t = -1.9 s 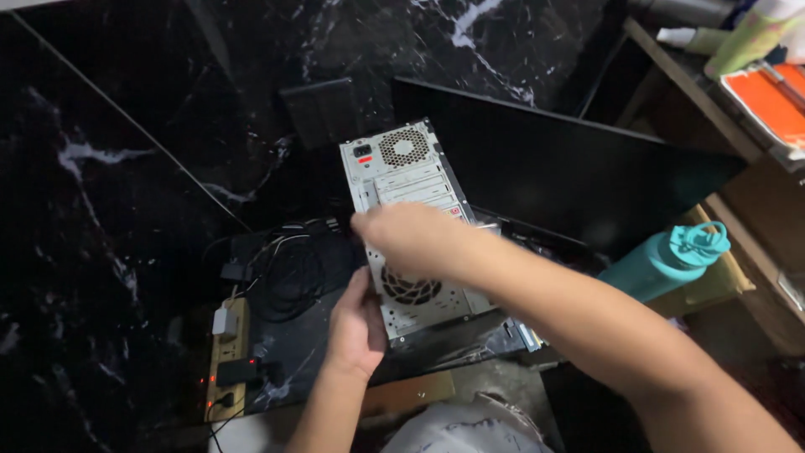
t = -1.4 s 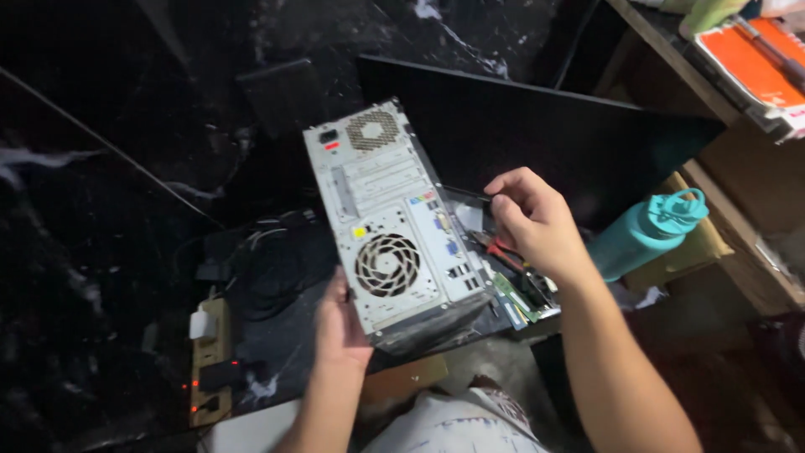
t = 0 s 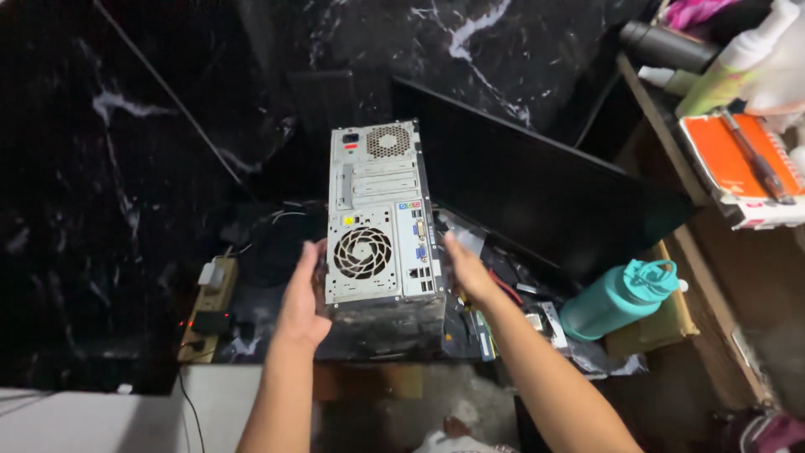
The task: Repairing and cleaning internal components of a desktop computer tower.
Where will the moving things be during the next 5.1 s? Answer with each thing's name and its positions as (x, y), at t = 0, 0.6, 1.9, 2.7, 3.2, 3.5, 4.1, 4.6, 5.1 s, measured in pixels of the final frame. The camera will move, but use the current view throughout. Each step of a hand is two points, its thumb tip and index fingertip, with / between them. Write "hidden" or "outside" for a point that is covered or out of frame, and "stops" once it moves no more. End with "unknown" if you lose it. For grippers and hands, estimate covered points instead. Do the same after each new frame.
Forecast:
open desktop computer tower: (381, 226) (378, 239) (370, 250) (347, 276) (350, 276) (338, 267) stops
black case fan: (362, 253) (357, 259) (429, 267) (412, 281) (414, 278) (403, 278) (403, 280) (388, 288) (390, 285)
left hand: (312, 248)/(335, 239) (329, 244)/(346, 241) (425, 250)/(420, 251) (437, 291)/(426, 288) (436, 283)/(425, 286) (415, 273)/(410, 274) (394, 276)/(398, 257) (379, 284)/(375, 264) (382, 286)/(381, 264)
right hand: (448, 234)/(432, 240) (422, 266)/(414, 258) (468, 268)/(446, 275) (436, 309)/(433, 315) (457, 278)/(449, 278) unknown

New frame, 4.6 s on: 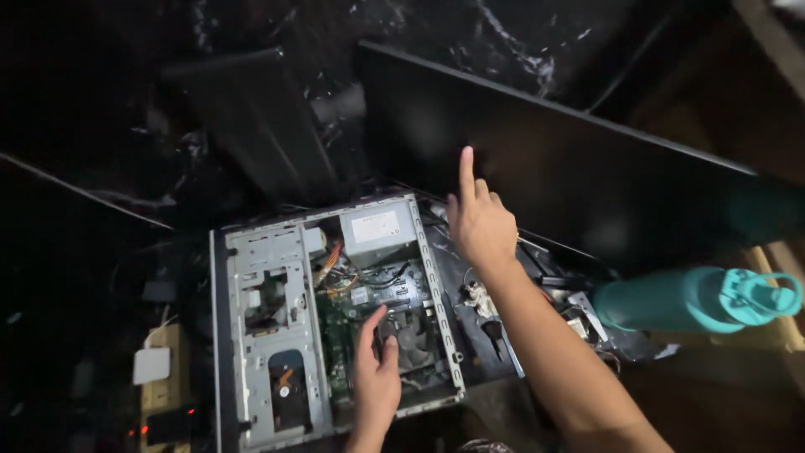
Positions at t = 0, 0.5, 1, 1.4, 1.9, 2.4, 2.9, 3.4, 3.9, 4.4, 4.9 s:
black case fan: (407, 342) (404, 330) (414, 337) (420, 344) (424, 350) (429, 366) (422, 362) (404, 337) (401, 331) (398, 323) (395, 315)
left hand: (393, 337)/(383, 309) (398, 338)/(390, 305) (405, 348)/(398, 313) (412, 354)/(400, 324) (416, 361)/(404, 332) (419, 379)/(408, 340) (417, 377)/(404, 336) (411, 355)/(400, 315) (429, 226)/(399, 186) (447, 124)/(455, 58) (446, 125)/(458, 54)
right hand: (447, 205)/(467, 152) (439, 189)/(449, 144) (437, 189)/(455, 141) (437, 192)/(462, 140) (440, 197)/(462, 145) (437, 195)/(465, 143) (424, 195)/(446, 140) (429, 200)/(448, 147) (462, 233)/(463, 212) (473, 232)/(472, 214) (435, 233)/(437, 217)

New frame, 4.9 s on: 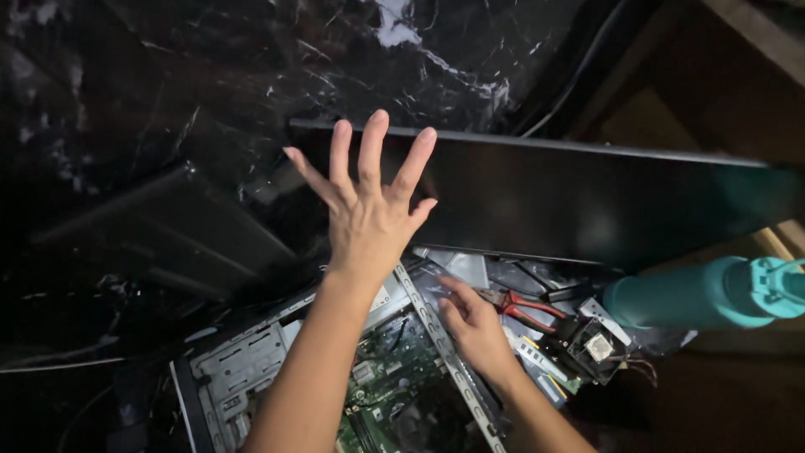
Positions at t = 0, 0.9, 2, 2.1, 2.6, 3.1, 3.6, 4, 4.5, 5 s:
left hand: (430, 198)/(432, 136) (429, 206)/(430, 145) (370, 187)/(428, 147) (394, 202)/(420, 171) (428, 255)/(441, 205) (419, 242)/(425, 196) (422, 269)/(445, 219) (394, 228)/(372, 163) (408, 230)/(384, 178) (402, 227)/(382, 176)
right hand: (441, 304)/(437, 282) (430, 309)/(428, 290) (439, 249)/(452, 206) (431, 260)/(426, 217) (439, 286)/(443, 242) (437, 299)/(446, 254) (435, 302)/(447, 258) (448, 280)/(471, 234) (417, 243)/(428, 193) (463, 261)/(514, 224)

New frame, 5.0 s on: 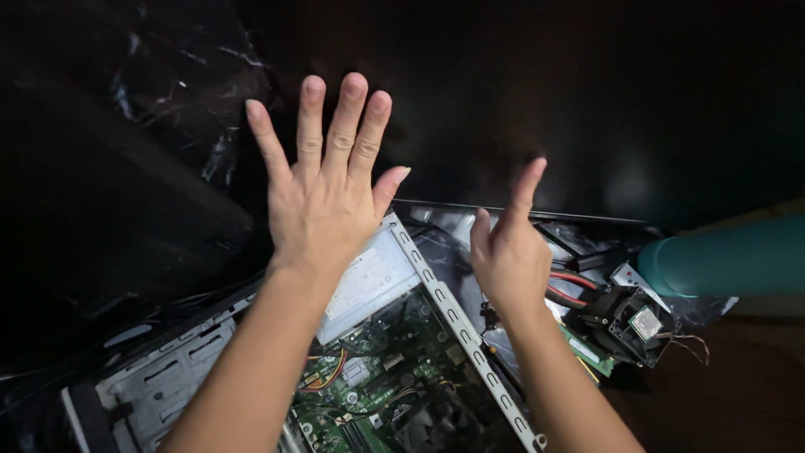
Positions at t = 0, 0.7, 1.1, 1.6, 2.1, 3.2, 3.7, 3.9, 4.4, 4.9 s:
open desktop computer tower: (314, 396) (314, 396) (314, 396) (314, 396) (314, 396) (314, 396) (314, 396) (314, 396) (349, 450) (354, 376)
yellow-handled screwdriver: hidden hidden hidden hidden hidden outside outside outside (510, 316) (526, 346)
left hand: (404, 175)/(376, 102) (450, 256)/(490, 177) (453, 203)/(437, 118) (510, 238)/(500, 190) (615, 320)/(577, 268) outside outside outside outside outside
right hand: (479, 215)/(547, 164) (475, 231)/(548, 181) (461, 252)/(508, 187) (553, 260)/(542, 236) (594, 287)/(572, 274) outside outside outside (491, 345)/(487, 281) (506, 360)/(502, 299)

